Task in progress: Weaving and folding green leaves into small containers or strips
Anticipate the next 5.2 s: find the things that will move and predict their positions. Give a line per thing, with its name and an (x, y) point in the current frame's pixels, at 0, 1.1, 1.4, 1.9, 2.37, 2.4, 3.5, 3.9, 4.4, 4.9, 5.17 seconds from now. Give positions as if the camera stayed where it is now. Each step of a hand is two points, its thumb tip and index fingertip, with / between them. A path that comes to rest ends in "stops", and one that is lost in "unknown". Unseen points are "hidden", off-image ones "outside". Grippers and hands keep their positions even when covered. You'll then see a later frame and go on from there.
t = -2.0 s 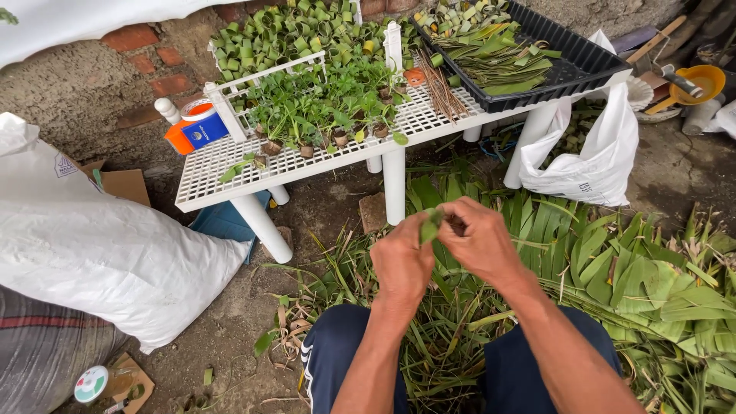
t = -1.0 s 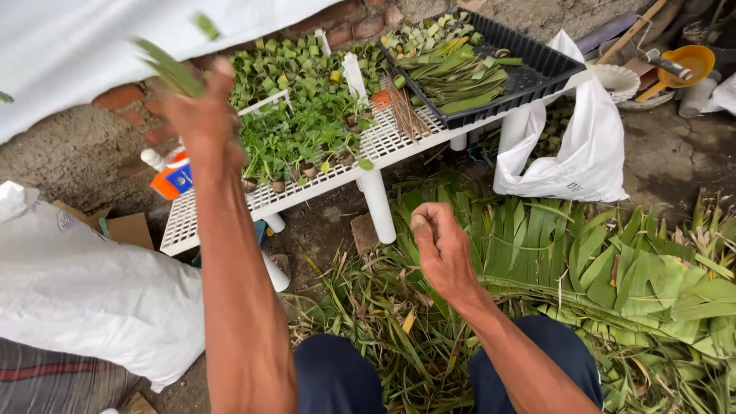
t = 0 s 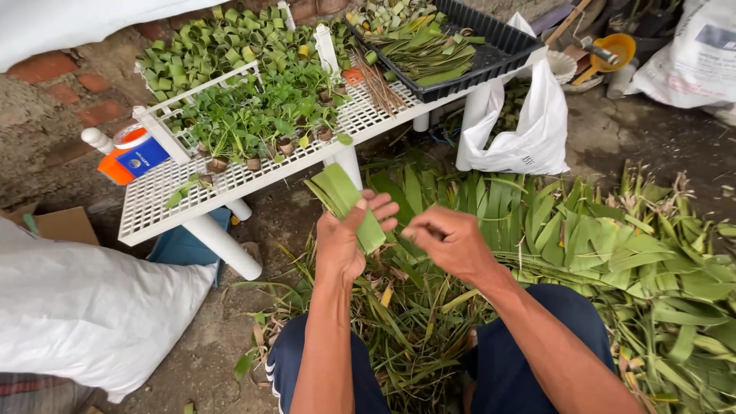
bundle of green leaf strips: (347, 206) (382, 209) (372, 208) (355, 210) (357, 212) (357, 211) (377, 213) (381, 213) (385, 214) (377, 211) (368, 211)
single green leaf strip: hidden (416, 219) (405, 219) (387, 219) (381, 222) (381, 222) (417, 232) (412, 216) (415, 219) (407, 219) (402, 230)
left hand: (360, 200)/(367, 192) (419, 223)/(417, 231) (407, 216)/(413, 221) (383, 210)/(392, 223) (378, 208)/(382, 228) (378, 207)/(382, 227) (419, 231)/(413, 232) (413, 230)/(405, 233) (427, 232)/(424, 230) (406, 219)/(411, 225) (403, 218)/(404, 224)
right hand: (413, 231)/(408, 228) (429, 187)/(430, 166) (421, 198)/(409, 177) (415, 200)/(406, 186) (413, 199)/(414, 212) (413, 199)/(414, 211) (426, 193)/(421, 184) (421, 195)/(414, 196) (425, 189)/(420, 193) (423, 199)/(415, 175) (417, 202)/(410, 193)

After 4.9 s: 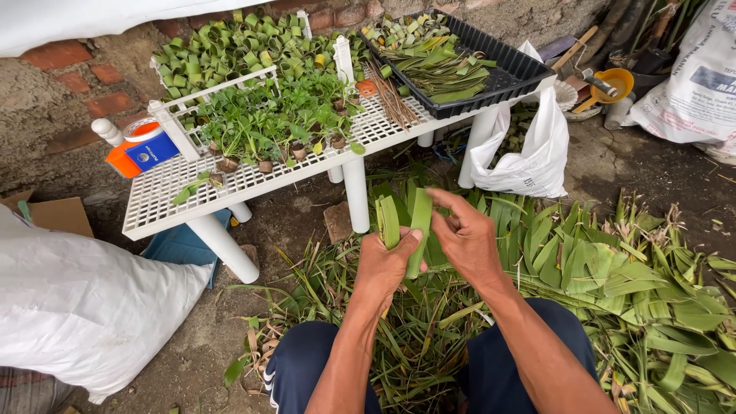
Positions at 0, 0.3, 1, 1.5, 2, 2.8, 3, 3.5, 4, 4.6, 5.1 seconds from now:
bundle of green leaf strips: (389, 222) (381, 221) (380, 222) (396, 226) (379, 220) (373, 221) (380, 220) (367, 219) (391, 226) (370, 215) (369, 216)
single green leaf strip: (419, 231) (414, 241) (431, 221) (422, 228) (422, 230) (412, 227) (416, 227) (401, 218) (404, 213) (400, 208) (412, 231)
left hand: (417, 231)/(421, 238) (415, 230)/(416, 236) (416, 222)/(421, 228) (409, 232)/(411, 212) (408, 217)/(421, 220) (413, 237)/(408, 232) (416, 238)/(412, 232) (397, 227)/(398, 217) (401, 224)/(406, 217) (400, 218)/(399, 213) (404, 238)/(404, 232)
right hand: (435, 213)/(429, 189) (431, 215)/(424, 206) (442, 217)/(435, 206) (429, 231)/(428, 213) (430, 227)/(430, 222) (433, 227)/(430, 221) (428, 226)/(426, 226) (427, 236)/(415, 215) (423, 236)/(414, 220) (420, 222)/(411, 215) (429, 233)/(419, 229)

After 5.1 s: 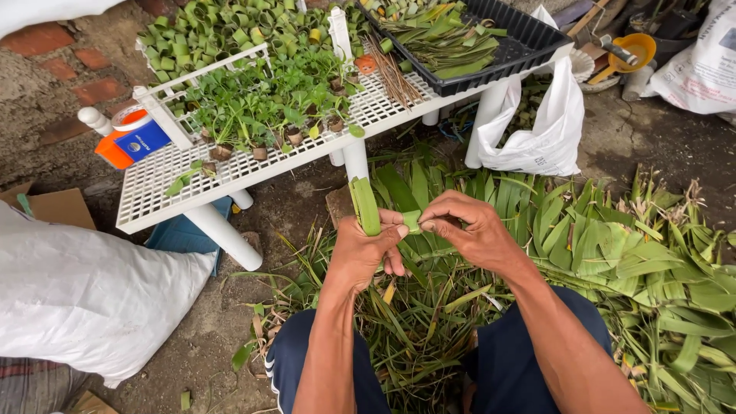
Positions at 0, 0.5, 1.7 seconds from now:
bundle of green leaf strips: (366, 207) (372, 212) (341, 204)
single green leaf strip: (412, 222) (414, 229) (389, 196)
left hand: (404, 230)/(404, 223) (405, 237)/(408, 229) (387, 208)/(380, 202)
right hand: (429, 224)/(418, 221) (428, 231)/(422, 228) (425, 203)/(421, 200)

